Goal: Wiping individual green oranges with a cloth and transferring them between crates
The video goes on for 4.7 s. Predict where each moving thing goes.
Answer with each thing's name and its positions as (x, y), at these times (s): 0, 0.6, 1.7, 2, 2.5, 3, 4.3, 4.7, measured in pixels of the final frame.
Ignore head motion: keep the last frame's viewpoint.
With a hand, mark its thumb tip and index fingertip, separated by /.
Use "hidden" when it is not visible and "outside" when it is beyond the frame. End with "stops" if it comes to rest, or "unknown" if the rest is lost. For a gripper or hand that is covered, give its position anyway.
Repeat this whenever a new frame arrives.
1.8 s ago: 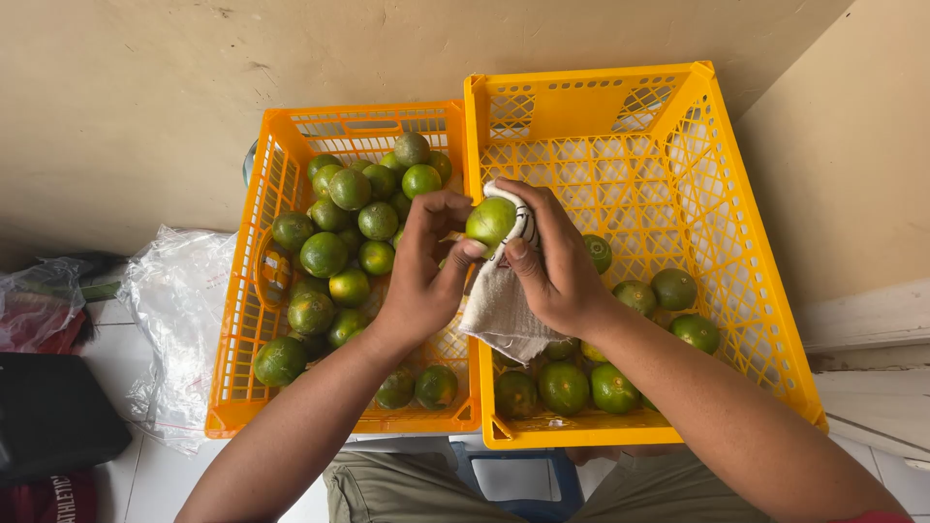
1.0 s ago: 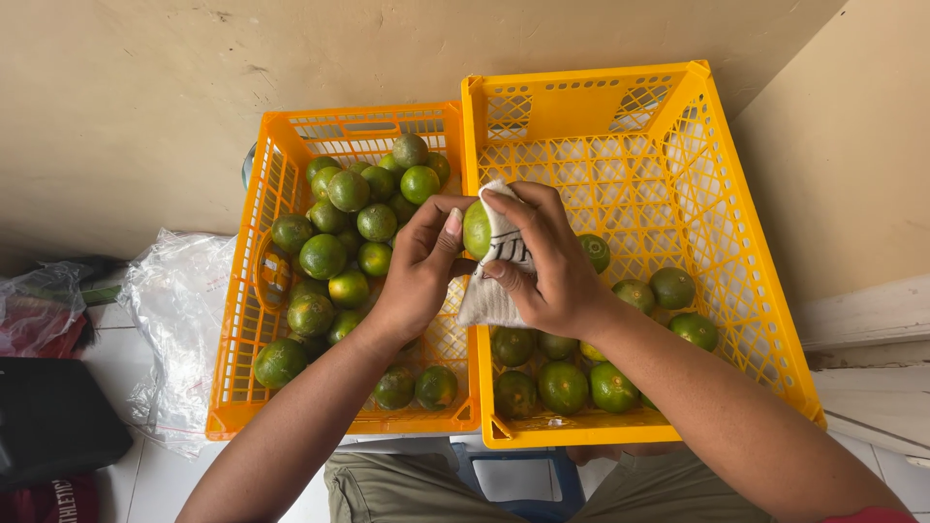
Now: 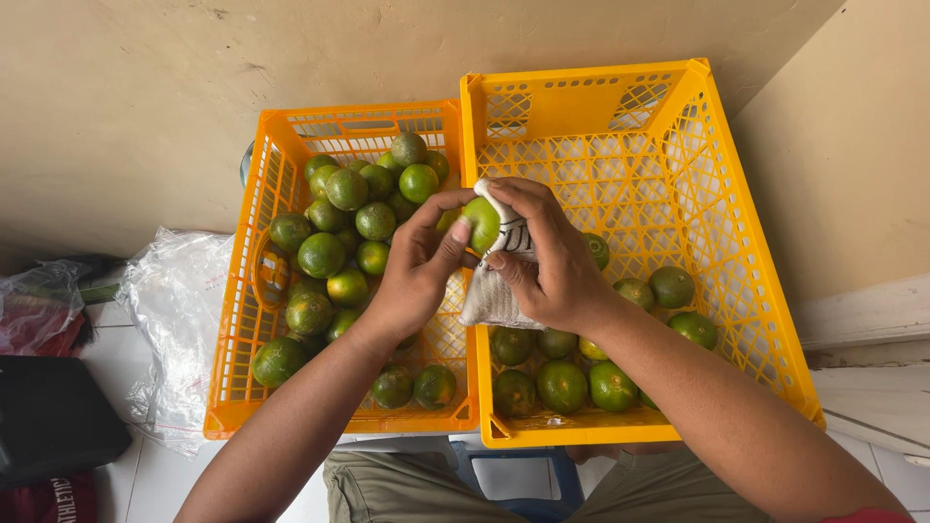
white printed cloth: (501, 273) (499, 266) (499, 279) (499, 276) (493, 266) (496, 293) (513, 299) (496, 286)
left hand: (466, 222)/(480, 196) (462, 218)/(476, 203) (468, 225)/(474, 206) (461, 217)/(477, 206) (447, 209)/(479, 193) (464, 225)/(456, 194) (500, 258)/(503, 217) (466, 220)/(476, 211)
right hand: (487, 253)/(488, 182) (488, 250)/(490, 187) (489, 258)/(489, 189) (490, 255)/(494, 182) (478, 263)/(473, 196) (482, 263)/(480, 189) (521, 232)/(497, 182) (506, 243)/(505, 172)

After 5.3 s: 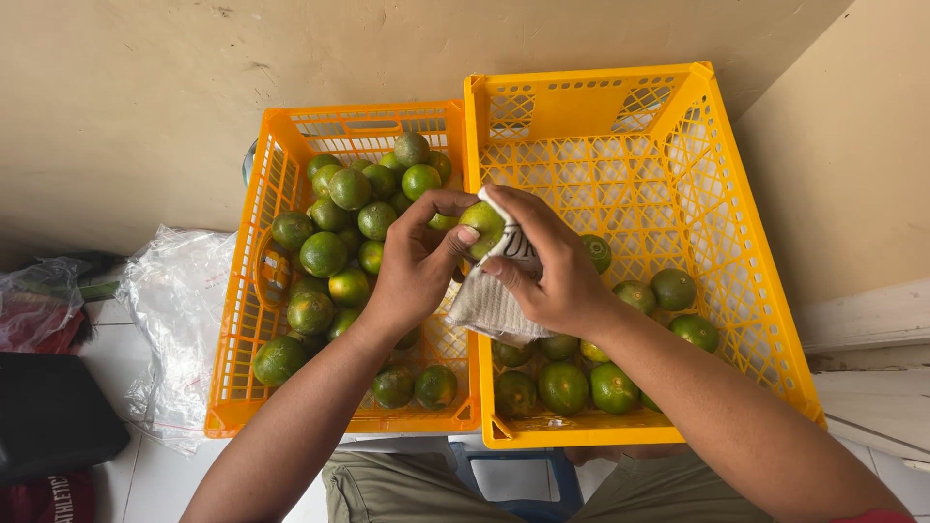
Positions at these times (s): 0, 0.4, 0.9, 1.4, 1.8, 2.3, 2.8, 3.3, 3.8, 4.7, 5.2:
green orange: (482, 228) (488, 213) (476, 235) (489, 221) (488, 225) (482, 225) (486, 230) (498, 218) (484, 227) (499, 222) (497, 229)
white printed cloth: (497, 286) (499, 278) (497, 269) (499, 288) (502, 284) (504, 267) (499, 273) (502, 297) (499, 287) (508, 296) (504, 284)
left hand: (475, 225)/(474, 204) (478, 230)/(477, 188) (447, 205)/(475, 210) (483, 236)/(457, 196) (488, 244)/(482, 193) (481, 232)/(483, 200) (466, 215)/(483, 227) (483, 235)/(477, 194) (481, 222)/(484, 191) (490, 246)/(490, 193) (480, 228)/(494, 225)
right hand: (490, 257)/(489, 181) (490, 252)/(504, 174) (474, 267)/(472, 194) (488, 254)/(500, 182) (484, 262)/(498, 187) (482, 258)/(493, 182) (482, 263)/(493, 190) (511, 237)/(505, 176) (485, 259)/(493, 182) (503, 257)/(509, 180) (495, 256)/(501, 185)

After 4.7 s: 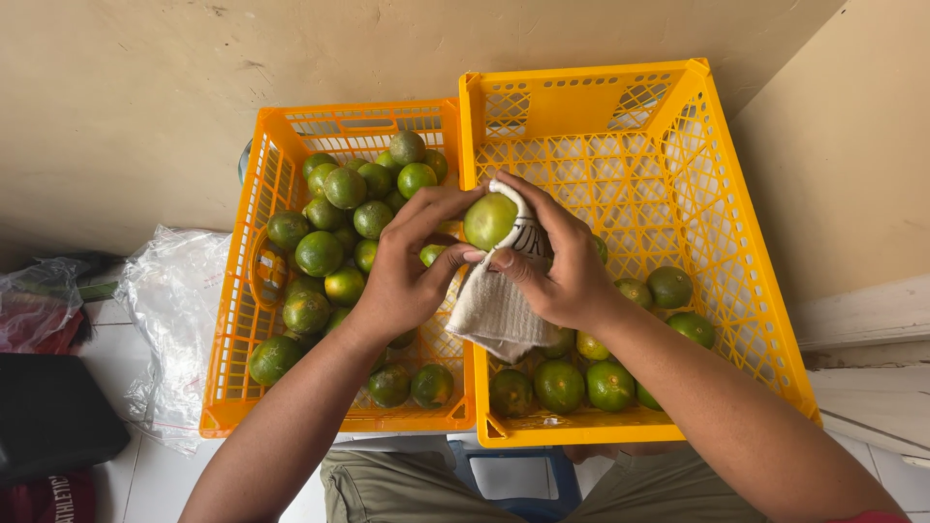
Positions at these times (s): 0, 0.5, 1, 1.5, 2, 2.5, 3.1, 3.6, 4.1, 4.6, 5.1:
green orange: (491, 221) (489, 228) (491, 221) (482, 225) (485, 228) (494, 230) (474, 229) (479, 220) (474, 220) (478, 215) (474, 210)
white printed cloth: (501, 295) (496, 283) (498, 299) (499, 287) (502, 267) (500, 307) (497, 276) (501, 278) (496, 254) (503, 254) (509, 257)
left hand: (483, 245)/(482, 192) (473, 227)/(488, 224) (480, 248)/(486, 201) (481, 243)/(480, 197) (464, 223)/(482, 228) (484, 248)/(494, 199) (455, 213)/(470, 207) (462, 224)/(477, 185) (479, 232)/(470, 210) (472, 229)/(476, 187) (477, 232)/(469, 178)
right hand: (496, 256)/(501, 178) (487, 255)/(492, 184) (501, 249)/(499, 179) (484, 261)/(494, 183) (481, 261)/(492, 189) (509, 234)/(487, 200) (481, 262)/(481, 187) (501, 247)/(497, 177) (482, 257)/(479, 199) (501, 235)/(493, 188) (509, 231)/(508, 184)

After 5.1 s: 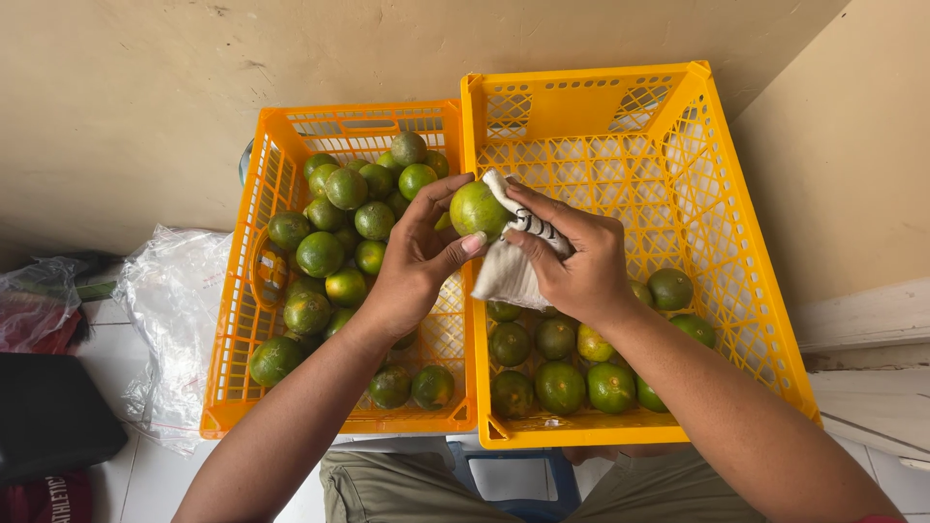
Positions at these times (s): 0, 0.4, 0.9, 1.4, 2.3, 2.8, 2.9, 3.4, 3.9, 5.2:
white printed cloth: (513, 259) (513, 265) (523, 262) (499, 269) (495, 267) (513, 271) (507, 258) (506, 265) (501, 262) (505, 270)
left hand: (481, 233)/(474, 179) (482, 236)/(470, 202) (485, 236)/(476, 204) (462, 222)/(464, 204) (469, 222)/(475, 185) (483, 236)/(465, 184) (474, 225)/(469, 171) (474, 223)/(481, 173) (465, 218)/(468, 173) (463, 225)/(462, 186)
right hand: (513, 232)/(513, 186) (499, 243)/(508, 192) (519, 225)/(522, 200) (498, 240)/(488, 190) (495, 251)/(499, 190) (519, 225)/(507, 184) (515, 232)/(508, 187) (515, 231)/(508, 191) (508, 241)/(498, 196) (508, 244)/(502, 190)

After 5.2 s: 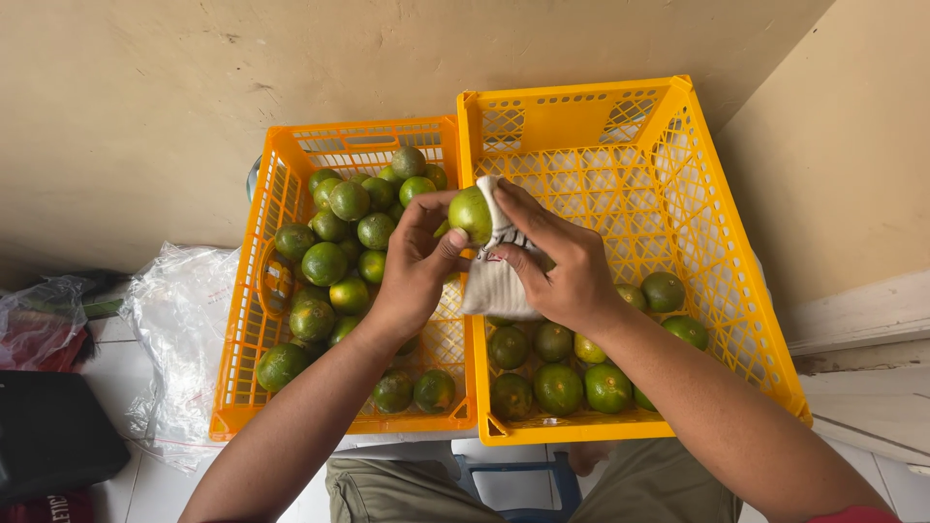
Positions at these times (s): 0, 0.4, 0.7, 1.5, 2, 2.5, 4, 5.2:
white printed cloth: (498, 269) (502, 282) (501, 270) (501, 270) (492, 253) (494, 250) (493, 268) (507, 265)
left hand: (459, 229)/(458, 193) (471, 233)/(470, 188) (470, 235)/(480, 204) (451, 222)/(465, 203) (447, 218)/(462, 199) (450, 214)/(470, 200) (461, 228)/(465, 203) (476, 240)/(472, 190)
right hand: (501, 245)/(493, 193) (509, 236)/(504, 186) (496, 251)/(488, 200) (491, 254)/(479, 201) (488, 259)/(469, 223) (484, 257)/(468, 224) (485, 254)/(483, 189) (523, 232)/(482, 193)

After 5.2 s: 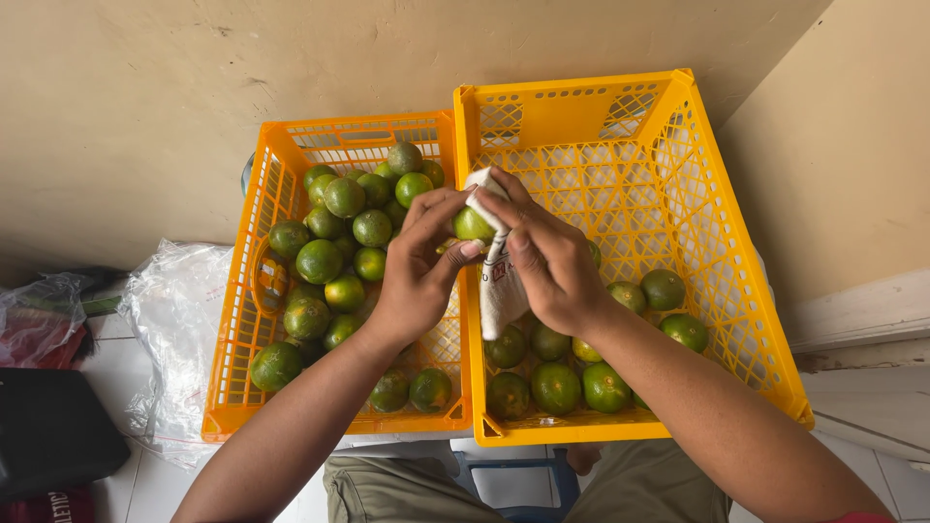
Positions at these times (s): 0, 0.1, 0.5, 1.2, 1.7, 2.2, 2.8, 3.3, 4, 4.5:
green orange: (474, 224) (479, 222) (477, 223) (476, 224) (464, 216) (363, 169) (466, 204) (509, 223) (624, 239) (618, 260)
white printed cloth: (498, 269) (511, 276) (504, 281) (505, 287) (493, 265) (496, 141) (476, 235) stops
left hand: (472, 238)/(468, 188) (480, 243)/(471, 186) (482, 244)/(476, 189) (464, 226)/(464, 196) (465, 232)/(441, 173) (360, 176)/(334, 152) (460, 221)/(447, 172) (504, 237)/(496, 192) (591, 300)/(600, 245) (584, 312)/(585, 263)
right hand: (519, 231)/(478, 191) (520, 226)/(485, 184) (505, 232)/(486, 185) (509, 234)/(489, 190) (463, 283)/(486, 192) (525, 199)/(501, 172) (496, 212)/(495, 179) (510, 224)/(512, 192) (620, 230)/(629, 221) (617, 252)/(615, 244)

